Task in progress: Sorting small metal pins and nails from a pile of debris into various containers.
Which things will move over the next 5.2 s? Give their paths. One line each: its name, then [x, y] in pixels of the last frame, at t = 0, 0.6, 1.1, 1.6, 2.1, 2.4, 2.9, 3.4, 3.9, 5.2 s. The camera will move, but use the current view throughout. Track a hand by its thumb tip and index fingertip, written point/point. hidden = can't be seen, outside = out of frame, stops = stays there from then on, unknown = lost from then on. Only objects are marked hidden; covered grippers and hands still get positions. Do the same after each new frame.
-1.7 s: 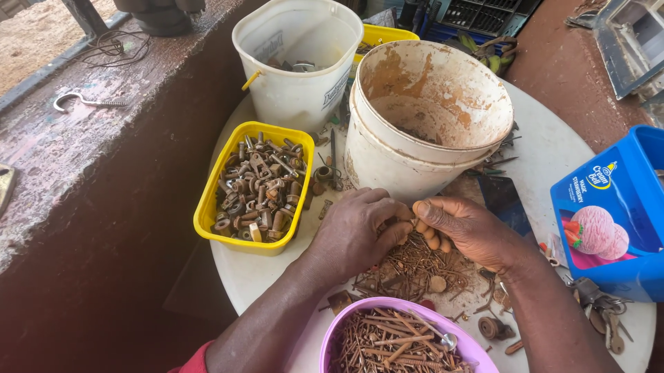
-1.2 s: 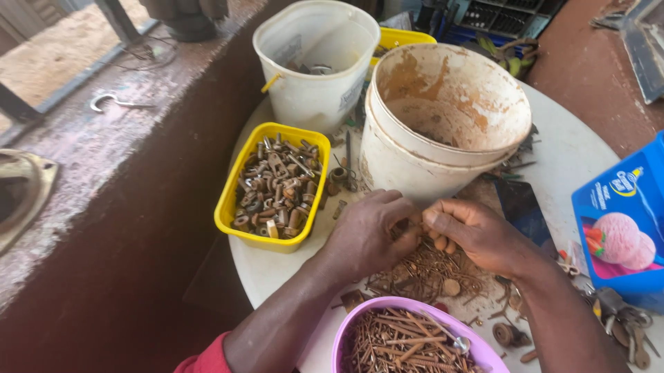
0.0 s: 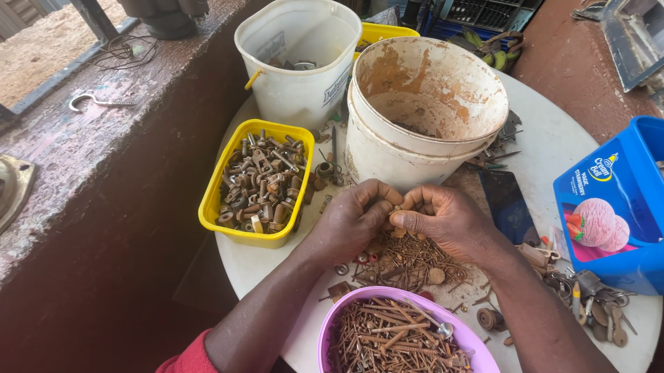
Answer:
left hand: [392, 208]/[403, 206] [382, 195]/[379, 203] [378, 214]/[371, 198] [376, 233]/[392, 216] [387, 221]/[388, 215] [397, 219]/[394, 216] [397, 226]/[395, 223] [396, 225]/[398, 222] [386, 219]/[410, 208] [364, 188]/[375, 186]
right hand: [395, 217]/[401, 214] [402, 222]/[407, 224] [373, 187]/[354, 183] [434, 242]/[414, 209] [425, 219]/[410, 207] [426, 218]/[411, 206] [423, 222]/[412, 215] [432, 214]/[423, 207] [443, 217]/[423, 197] [399, 215]/[394, 210]

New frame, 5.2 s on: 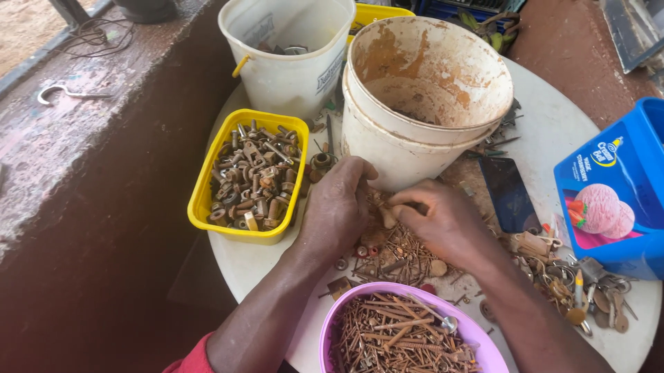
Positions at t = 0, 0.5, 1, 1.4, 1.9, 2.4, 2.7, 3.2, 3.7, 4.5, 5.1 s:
small flat tan strip: hidden hidden hidden [394, 210] [375, 180] [375, 182] [376, 183] [375, 183] [374, 186] stops
bunch of small rusty nails and pins: [407, 247] [407, 247] [407, 247] [407, 247] [407, 247] [407, 247] [417, 221] [416, 239] stops
left hand: [361, 180]/[373, 177] [366, 205]/[389, 202] [379, 214]/[377, 208] [378, 202]/[382, 204] [360, 187]/[358, 188] [361, 187]/[359, 189] [362, 189]/[358, 190] [362, 189]/[359, 190] [358, 191]/[355, 194] stops
right hand: [398, 208]/[392, 202] [418, 201]/[407, 192] [413, 216]/[408, 206] [425, 205]/[414, 193] [403, 218]/[402, 209] [424, 208]/[414, 202] [400, 226]/[395, 210] [427, 206]/[420, 197] [466, 200]/[449, 184] [463, 230]/[446, 228] [446, 254]/[447, 252]

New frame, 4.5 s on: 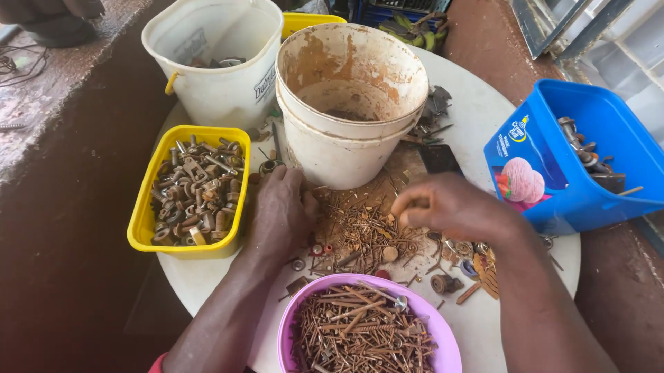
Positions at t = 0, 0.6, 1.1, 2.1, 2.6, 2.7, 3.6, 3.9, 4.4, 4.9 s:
round brown disc: [390, 254] [390, 254] [398, 243] hidden hidden hidden hidden hidden hidden hidden
bunch of small rusty nails and pins: [365, 228] [365, 228] [365, 228] [365, 228] [367, 223] [364, 221] [368, 213] [368, 215] [367, 215] [360, 214]
left hand: [307, 196]/[301, 194] [309, 194]/[303, 193] [309, 193]/[305, 192] [305, 194]/[302, 193] [303, 194]/[303, 190] [308, 192]/[307, 189] [355, 236]/[349, 195] [344, 216]/[341, 203] [341, 201]/[342, 192] [326, 207]/[337, 197]
right hand: [403, 214]/[389, 214] [392, 238]/[393, 236] [391, 262]/[392, 250] [395, 260]/[411, 259] [369, 263]/[356, 201] [361, 252]/[349, 204] [381, 248]/[367, 192] [378, 207]/[358, 195] [381, 191]/[366, 180] [372, 208]/[356, 191]

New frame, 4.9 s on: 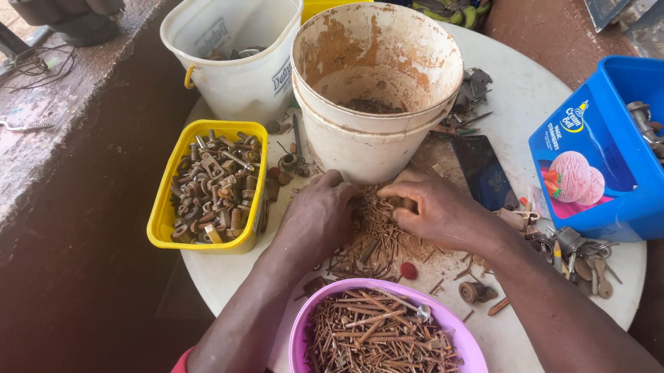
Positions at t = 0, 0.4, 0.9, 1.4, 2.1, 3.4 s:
bunch of small rusty nails and pins: [380, 216] [382, 215] [380, 215] [375, 219] [394, 208] [375, 59]
left hand: [344, 206]/[357, 195] [352, 199]/[363, 190] [344, 202]/[362, 196] [348, 197]/[368, 188] [324, 178]/[336, 168] [323, 191]/[340, 173]
right hand: [394, 210]/[378, 189] [397, 193]/[382, 183] [391, 203]/[372, 186] [367, 194]/[364, 180] [393, 196]/[390, 181] [395, 44]/[382, 20]

